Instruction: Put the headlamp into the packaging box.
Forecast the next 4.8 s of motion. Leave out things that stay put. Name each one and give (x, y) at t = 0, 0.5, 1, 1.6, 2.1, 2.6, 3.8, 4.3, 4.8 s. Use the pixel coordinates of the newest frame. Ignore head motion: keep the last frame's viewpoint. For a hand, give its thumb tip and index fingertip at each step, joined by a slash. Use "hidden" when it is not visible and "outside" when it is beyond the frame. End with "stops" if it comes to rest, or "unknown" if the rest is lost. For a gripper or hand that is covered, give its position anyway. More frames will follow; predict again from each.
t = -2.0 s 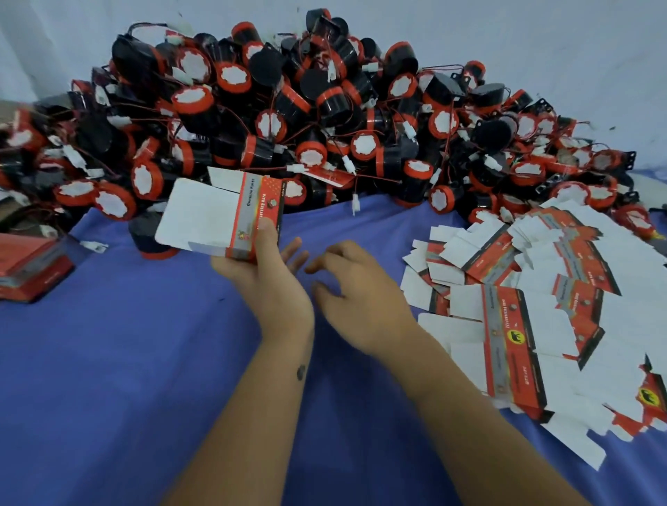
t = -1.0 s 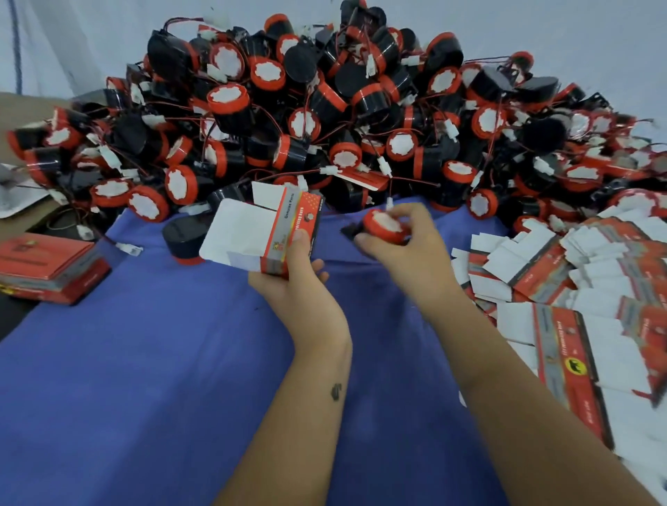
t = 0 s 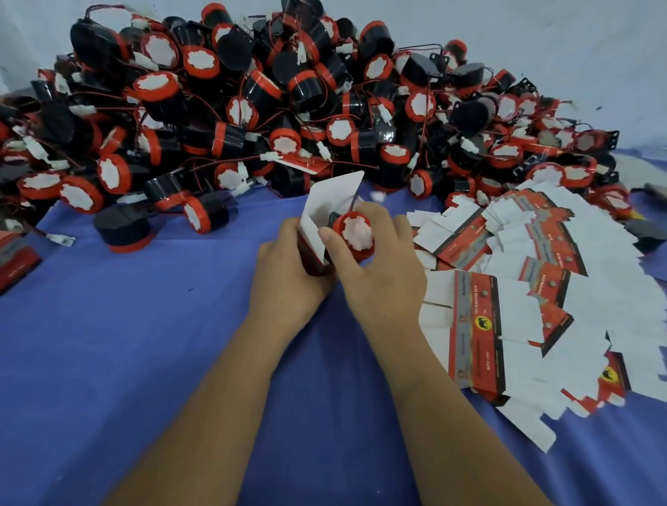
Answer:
red and white packaging box: (323, 235) (325, 239) (312, 235) (323, 257) (327, 244) (331, 259) (336, 262) (327, 263) (328, 261)
black and red headlamp: (352, 234) (331, 231) (308, 241) (307, 249) (312, 253) (319, 252) (324, 254) (318, 252) hidden
left hand: (339, 262)/(314, 226) (342, 269)/(319, 231) (313, 247)/(279, 204) (321, 245)/(307, 213) (325, 256)/(328, 250) (334, 249)/(318, 229) (334, 245)/(308, 215) (308, 224)/(331, 224) (313, 239)/(310, 223)
right hand: (325, 229)/(354, 203) (331, 240)/(343, 212) (315, 246)/(310, 241) (376, 220)/(375, 224) (327, 231)/(314, 221) (349, 228)/(341, 219) (365, 239)/(368, 233) (342, 234)/(324, 223) (344, 244)/(342, 221)

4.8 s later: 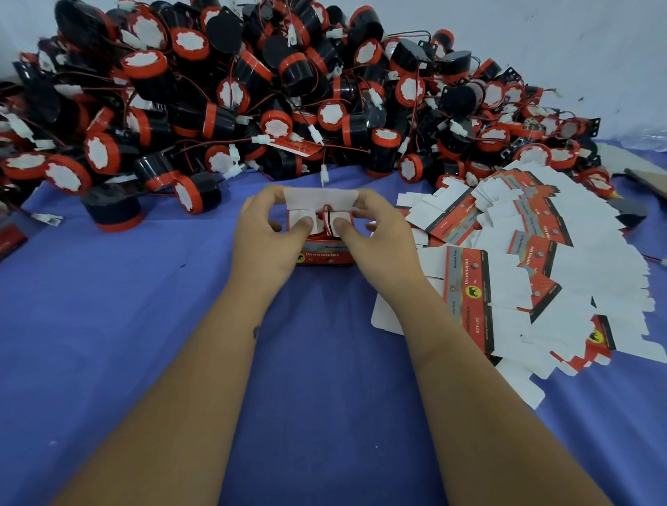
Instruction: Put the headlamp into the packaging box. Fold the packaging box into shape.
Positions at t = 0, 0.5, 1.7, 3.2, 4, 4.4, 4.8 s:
red and white packaging box: (322, 236) (321, 238) (320, 234) (313, 227) (313, 236) (105, 245) (26, 266)
left hand: (307, 214)/(304, 197) (292, 225)/(308, 217) (307, 218)/(315, 202) (267, 221)/(291, 203) (300, 241)/(306, 224) (186, 244)/(200, 249) (227, 203)/(190, 151)
right hand: (338, 218)/(336, 195) (347, 215)/(334, 210) (336, 218)/(331, 201) (348, 233)/(336, 219) (341, 247)/(311, 221) (318, 255)/(298, 218) (326, 252)/(305, 221)

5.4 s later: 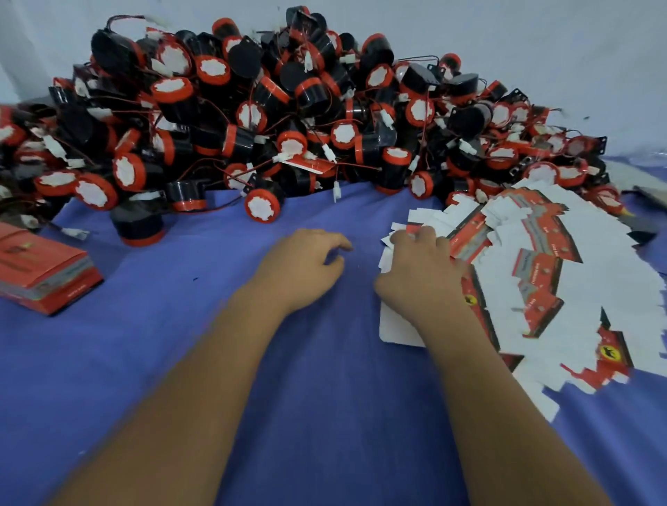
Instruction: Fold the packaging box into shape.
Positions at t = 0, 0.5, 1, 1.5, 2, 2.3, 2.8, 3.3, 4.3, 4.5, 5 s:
red and white packaging box: (467, 305) (402, 285) (366, 201) (353, 214) (351, 236) (362, 242) (330, 225) (352, 237) (356, 243) (355, 241) (351, 237)
left hand: (338, 254)/(351, 242) (392, 288)/(375, 252) (305, 207)/(293, 170) (365, 264)/(328, 200) (371, 267)/(358, 182) (375, 272)/(363, 203) (304, 188)/(323, 192) (320, 192)/(353, 189) (335, 229)/(355, 227) (333, 222)/(357, 215) (340, 233)/(343, 197)
right hand: (385, 271)/(394, 236) (422, 241)/(423, 230) (402, 219)/(405, 206) (377, 237)/(371, 215) (371, 239)/(351, 234) (399, 238)/(414, 219) (324, 237)/(338, 187) (348, 216)/(357, 208) (371, 234)/(358, 207) (363, 231)/(356, 206) (361, 236)/(360, 209)

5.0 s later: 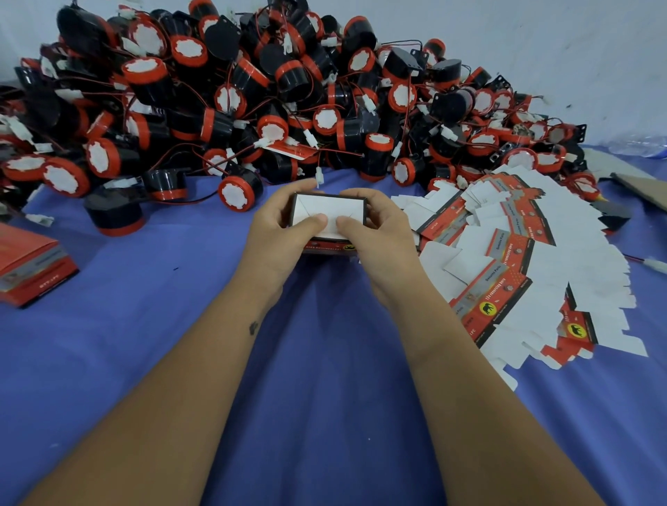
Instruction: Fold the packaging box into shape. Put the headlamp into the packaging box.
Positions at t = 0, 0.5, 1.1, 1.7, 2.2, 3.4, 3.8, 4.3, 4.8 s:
red and white packaging box: (328, 221) (329, 222) (326, 206) (163, 179) (216, 169) (310, 203) (311, 208) (307, 219) (315, 234)
black and red headlamp: (240, 190) (240, 190) (240, 190) (232, 184) (292, 190) (338, 185) (313, 202) (299, 212) (300, 223)
left hand: (319, 218)/(320, 181) (312, 210)/(323, 186) (313, 190)/(321, 196) (184, 185)/(161, 197) (231, 182)/(208, 184) (321, 236)/(307, 195) (319, 244)/(306, 198) (301, 209)/(304, 186) (313, 233)/(300, 186)
right hand: (340, 221)/(338, 193) (364, 198)/(338, 195) (354, 213)/(355, 198) (240, 214)/(229, 186) (295, 222)/(295, 173) (324, 205)/(361, 165) (301, 213)/(319, 182) (335, 197)/(315, 205) (362, 198)/(359, 203)

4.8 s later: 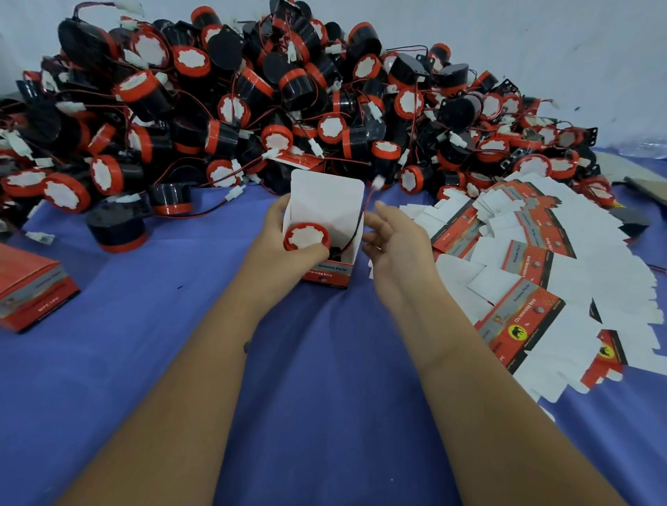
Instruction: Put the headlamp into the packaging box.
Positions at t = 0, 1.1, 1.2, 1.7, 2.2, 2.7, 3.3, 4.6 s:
red and white packaging box: (323, 248) (314, 229) (320, 243) (307, 233) (311, 234) (307, 230) (308, 232) (314, 235)
left hand: (321, 247)/(307, 199) (322, 242)/(318, 217) (327, 240)/(316, 212) (322, 228)/(297, 203) (317, 220)/(302, 208) (299, 220)/(299, 199) (303, 222)/(291, 210) (310, 226)/(300, 214)
right hand: (372, 210)/(369, 215) (318, 208)/(312, 214) (350, 189)/(341, 195) (343, 239)/(309, 198) (355, 237)/(348, 202) (333, 248)/(337, 248) (322, 260)/(321, 259) (340, 226)/(348, 227)

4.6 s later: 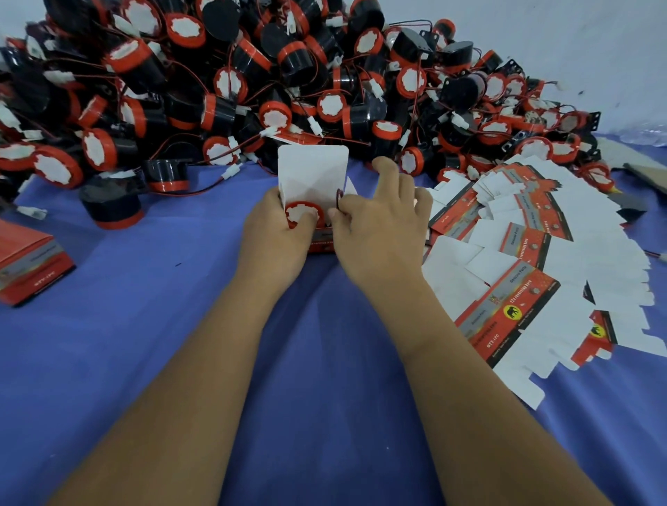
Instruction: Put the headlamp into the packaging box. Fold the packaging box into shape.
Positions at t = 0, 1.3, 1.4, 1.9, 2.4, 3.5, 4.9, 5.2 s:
red and white packaging box: (313, 214) (324, 216) (322, 219) (319, 227) (326, 217) (327, 219) (290, 214) (135, 224)
left hand: (308, 205)/(298, 193) (320, 199)/(313, 196) (293, 176)/(316, 188) (292, 211)/(308, 198) (309, 220)/(309, 191) (313, 227)/(320, 199) (295, 220)/(291, 201) (217, 212)/(227, 164)
right hand: (339, 206)/(347, 207) (351, 199)/(338, 206) (342, 206)/(333, 213) (359, 222)/(337, 204) (344, 223)/(340, 197) (360, 223)/(344, 219) (336, 242)/(315, 213) (370, 227)/(370, 205)

